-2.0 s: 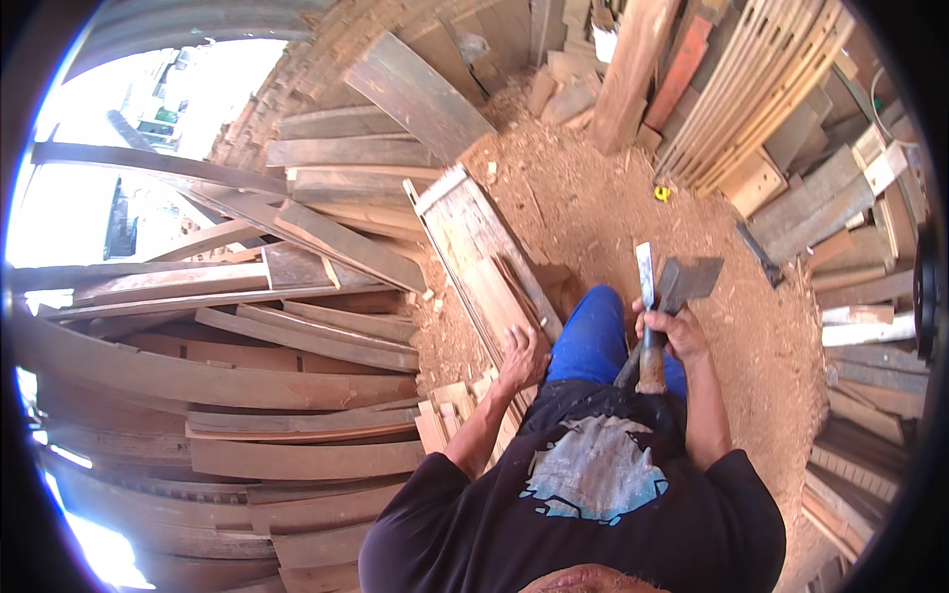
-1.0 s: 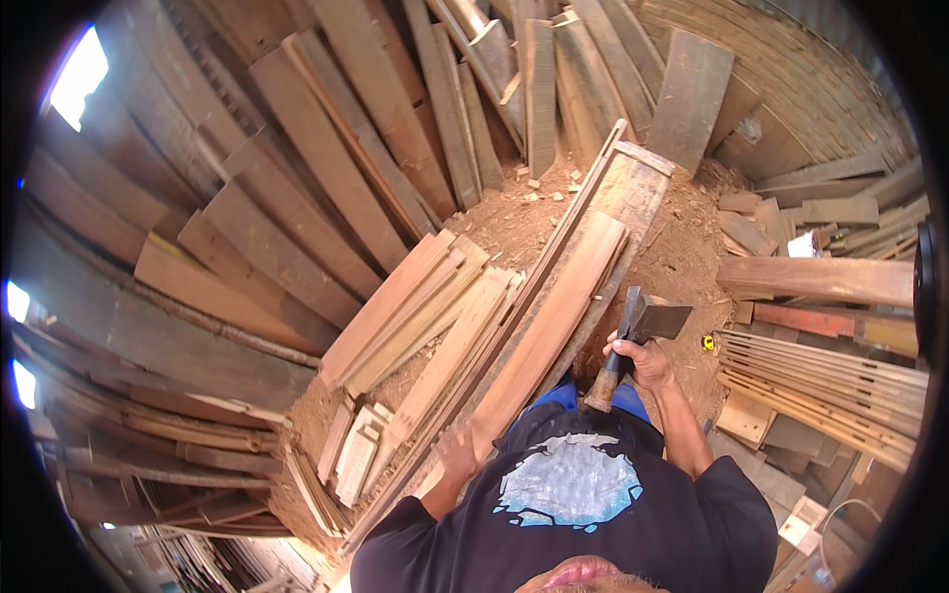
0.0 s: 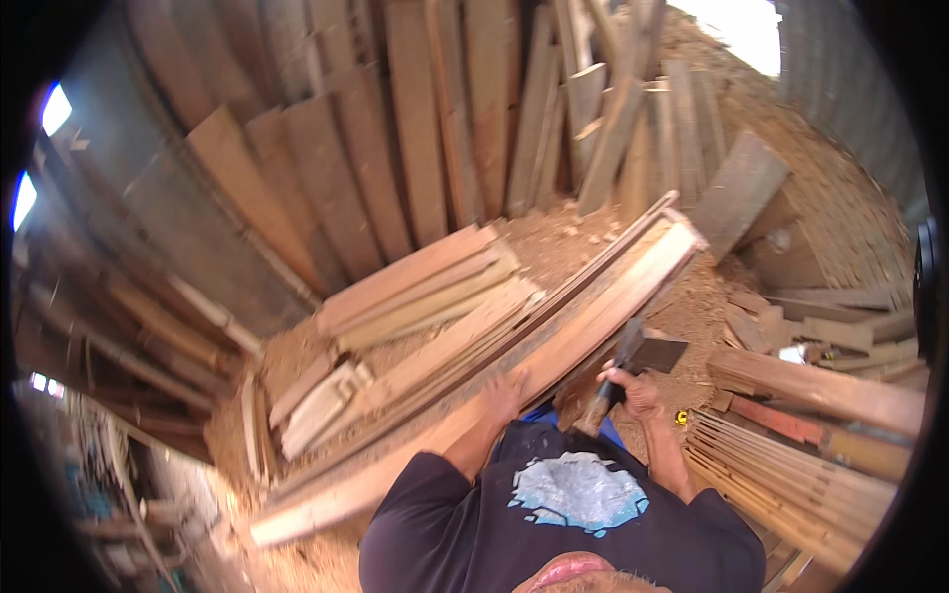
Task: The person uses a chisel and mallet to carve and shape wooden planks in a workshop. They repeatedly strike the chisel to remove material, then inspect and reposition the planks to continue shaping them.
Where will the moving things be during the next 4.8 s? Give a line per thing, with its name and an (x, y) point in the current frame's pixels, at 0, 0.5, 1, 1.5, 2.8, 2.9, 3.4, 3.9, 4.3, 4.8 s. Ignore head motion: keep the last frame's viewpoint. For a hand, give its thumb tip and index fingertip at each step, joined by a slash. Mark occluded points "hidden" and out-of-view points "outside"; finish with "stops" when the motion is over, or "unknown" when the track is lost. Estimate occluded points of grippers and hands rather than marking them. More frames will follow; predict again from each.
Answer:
dark metal hatchet: (644, 360) (622, 361) (595, 372) (595, 454) (549, 524) (548, 515) (489, 461) (486, 468) (484, 463) (473, 477)
wooden-handled chisel: (611, 385) (602, 396) (567, 405) (550, 456) (509, 517) (506, 511) (451, 473) (452, 481) (449, 479) (440, 491)
long wide pinkish plank: (497, 397) (450, 435) (468, 421) (527, 382) (526, 354) (533, 352) (549, 350) (559, 362) (554, 365) (548, 351)
left hand: (518, 410)/(526, 372) (526, 441)/(505, 411) (524, 438)/(510, 420) (502, 442)/(508, 423) (485, 408)/(509, 364) (487, 408)/(509, 363) (496, 411)/(518, 363) (508, 399)/(516, 367) (492, 397)/(495, 380) (498, 393)/(506, 361)
right hand: (611, 373)/(609, 367) (598, 374)/(592, 372) (567, 388)/(566, 381) (564, 444)/(561, 440) (525, 511)/(524, 508) (522, 504)/(522, 501) (460, 464)/(467, 468) (458, 471)/(478, 473) (454, 466)/(475, 464) (450, 479)/(473, 479)

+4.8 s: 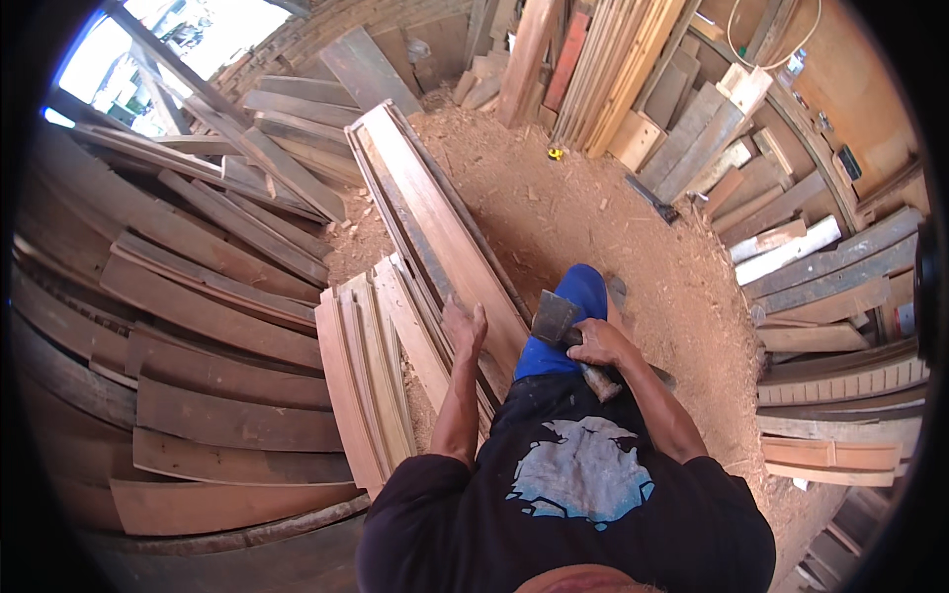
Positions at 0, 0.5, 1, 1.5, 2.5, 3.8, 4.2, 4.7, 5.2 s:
dark metal hatchet: (571, 329) (562, 340) (552, 337) (554, 328) (602, 266) (615, 293) (562, 271) (604, 243) (561, 238)
wooden-handled chisel: (590, 371) (589, 374) (591, 364) (586, 362) (513, 258) (511, 262) (516, 279) (506, 245) (517, 255)
left hand: (479, 306)/(446, 295) (489, 281)/(452, 267) (481, 289)/(449, 280) (480, 283)/(451, 275) (552, 256)/(532, 246) (530, 263)/(521, 255) (540, 275)/(538, 253) (529, 250)/(519, 242) (539, 261)/(538, 247)
right hand: (572, 355)/(575, 333) (567, 357)/(568, 344) (560, 348)/(558, 344) (559, 344)/(559, 341) (573, 287)/(577, 287) (583, 310)/(584, 303) (559, 280)/(564, 265) (578, 257)/(579, 242) (557, 254)/(562, 248)

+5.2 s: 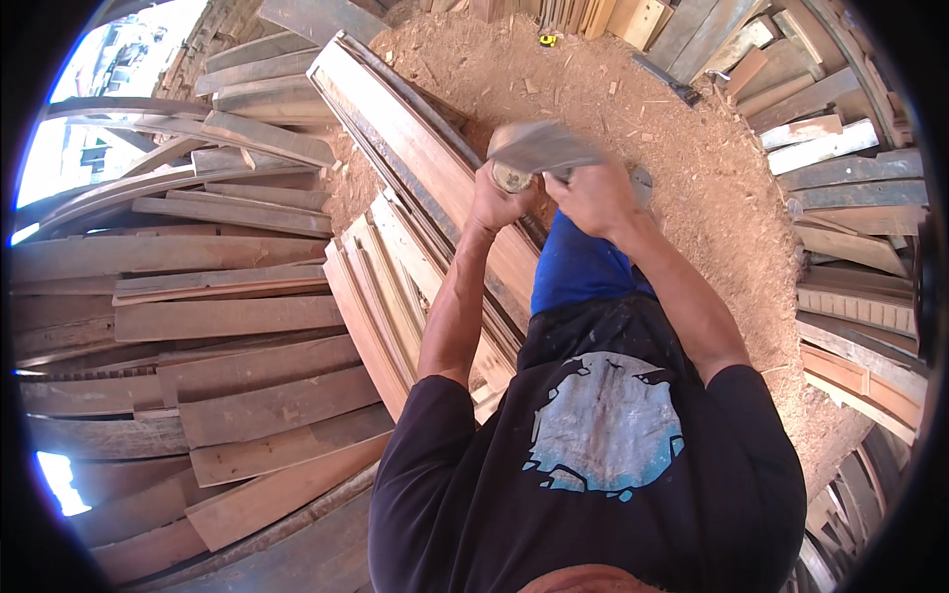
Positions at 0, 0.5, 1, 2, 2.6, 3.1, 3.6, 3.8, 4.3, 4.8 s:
dark metal hatchet: (556, 156) (576, 164) (635, 145) (606, 122) (633, 120) (616, 127) (589, 139) (567, 178) (622, 132) (572, 175)
wooden-handled chisel: (510, 178) (483, 164) (501, 159) (502, 155) (515, 158) (527, 166) (529, 176) (528, 198) (512, 167) (533, 193)
left hand: (537, 182)/(534, 164) (516, 162)/(500, 152) (529, 162)/(516, 154) (527, 160)/(515, 155) (539, 165)/(528, 158) (549, 170)/(540, 163) (555, 181)/(547, 167) (552, 191)/(551, 174) (538, 171)/(526, 164) (558, 186)/(559, 166)
right hand: (553, 177)/(560, 167) (562, 188)/(561, 167) (603, 163)/(604, 147) (586, 144)/(588, 128) (604, 141)/(606, 127) (592, 145)/(595, 127) (572, 163)/(576, 149) (566, 194)/(575, 187) (598, 153)/(601, 135) (574, 189)/(584, 183)

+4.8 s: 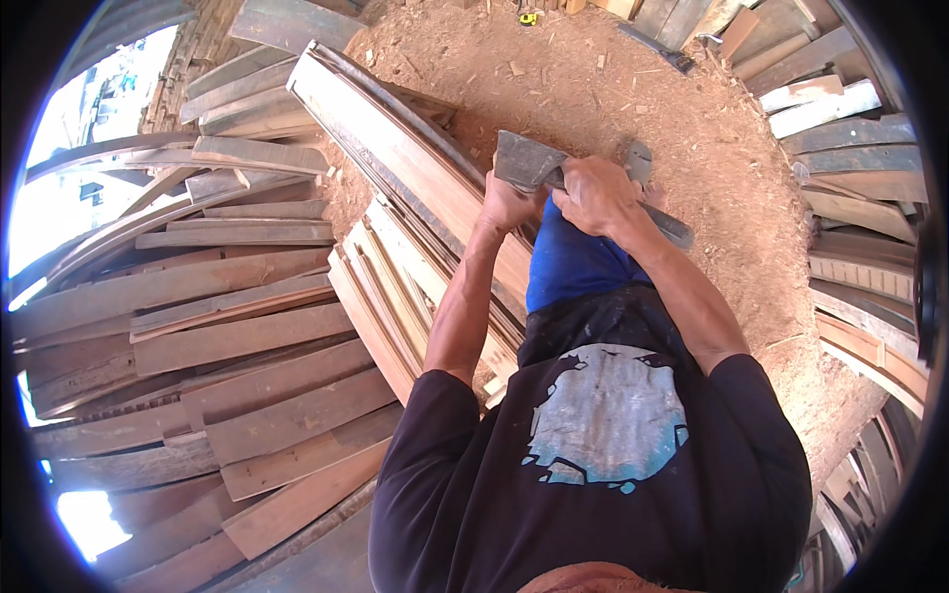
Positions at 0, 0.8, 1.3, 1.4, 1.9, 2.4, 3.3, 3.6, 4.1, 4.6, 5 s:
dark metal hatchet: (555, 173) (593, 122) (555, 157) (562, 151) (598, 125) (597, 121) (532, 158) (562, 155) (594, 139) (545, 140) (567, 166)
wooden-handled chisel: (519, 193) (505, 170) (500, 184) (475, 170) (484, 157) (480, 155) (477, 180) (462, 159) (482, 160) (493, 163) (456, 171)
left hand: (544, 183)/(544, 162) (529, 173)/(519, 168) (528, 179)/(516, 163) (509, 164)/(492, 156) (513, 157)/(500, 153) (507, 156)/(496, 152) (498, 166)/(490, 152) (490, 153)/(475, 145) (511, 159)/(497, 153) (520, 164)/(514, 150) (493, 156)/(475, 147)
right hand: (558, 189)/(569, 180) (570, 157)/(573, 134) (552, 190)/(558, 170) (555, 186)/(556, 164) (571, 157)/(576, 135) (571, 154)/(576, 134) (534, 188)/(538, 169) (537, 182)/(538, 157) (556, 165)/(560, 144) (543, 167)/(548, 145) (534, 193)/(535, 169)

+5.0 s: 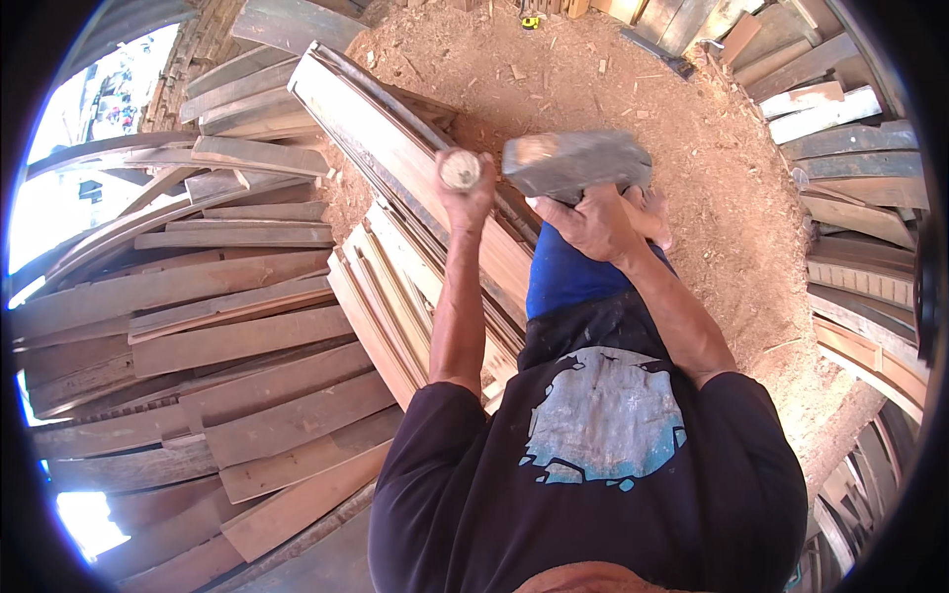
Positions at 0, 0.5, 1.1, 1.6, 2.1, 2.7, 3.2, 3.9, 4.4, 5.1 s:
dark metal hatchet: (574, 170) (631, 210) (654, 250) (684, 185) (736, 187) (723, 185) (717, 175) (640, 202) (600, 316) (640, 315)
wooden-handled chisel: (460, 172) (449, 253) (457, 282) (462, 297) (461, 300) (514, 348) (513, 329) (547, 316) (597, 353) (667, 325)
left hand: (497, 157)/(479, 149) (491, 240)/(495, 216) (494, 252)/(477, 220) (514, 268)/(464, 232) (511, 273)/(463, 237) (540, 305)/(495, 283) (544, 295)/(498, 276) (582, 289)/(549, 263) (684, 316)/(683, 311) (694, 391)/(657, 416)
right hand: (540, 197)/(542, 172) (579, 221)/(585, 211) (601, 245)/(610, 234) (638, 187)/(643, 189) (703, 194)/(704, 193) (697, 213)/(694, 197) (687, 202)/(694, 196) (629, 240)/(626, 229) (639, 331)/(615, 337) (650, 336)/(645, 333)

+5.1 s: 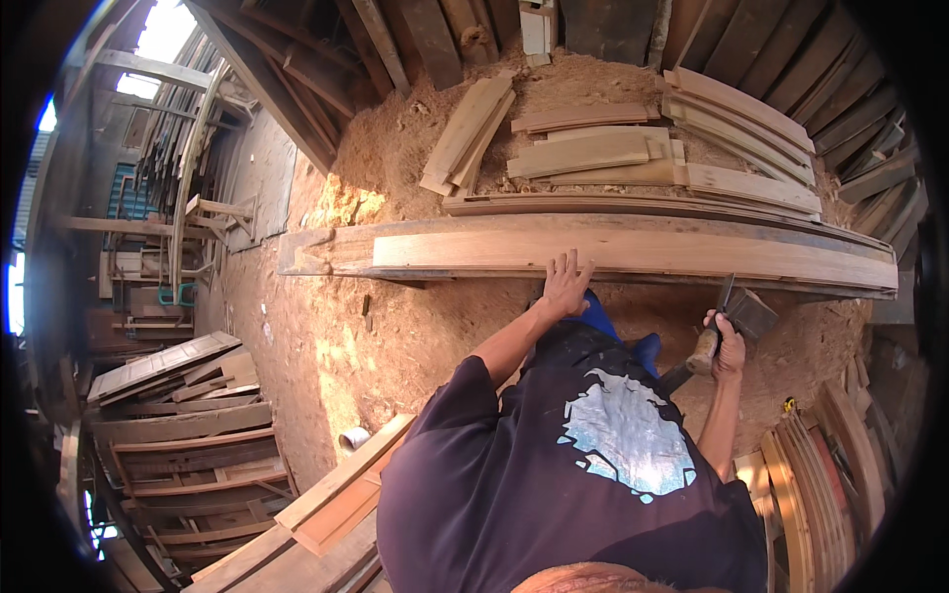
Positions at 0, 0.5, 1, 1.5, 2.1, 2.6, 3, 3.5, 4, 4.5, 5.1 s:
dark metal hatchet: (740, 322) (657, 345) (562, 358) (466, 425) (423, 390) (425, 360) (402, 341) (367, 329) (284, 359) (280, 364) (354, 284)
wooden-handled chisel: (712, 332) (629, 336) (531, 349) (450, 402) (408, 369) (412, 335) (390, 313) (390, 271) (406, 276) (403, 281) (387, 265)
long narrow brown board: (660, 209) (649, 208) (622, 204) (507, 200) stops
left hand: (586, 305)/(591, 261) (510, 240)/(507, 199) (476, 212)/(488, 185) (474, 258)/(493, 220) (476, 255)/(492, 216) (478, 259)/(495, 218) (392, 297)/(409, 301) (383, 291)/(392, 285) (402, 295)/(402, 287) (395, 297)/(403, 290) (382, 280)/(394, 282)
right hand: (719, 316)/(716, 313) (647, 322)/(643, 322) (547, 342)/(549, 341) (465, 408)/(471, 407) (422, 374)/(424, 371) (424, 342)/(426, 339) (401, 321)/(406, 320) (361, 308)/(368, 309) (296, 328)/(299, 333) (292, 335)/(295, 340) (348, 287)/(355, 292)

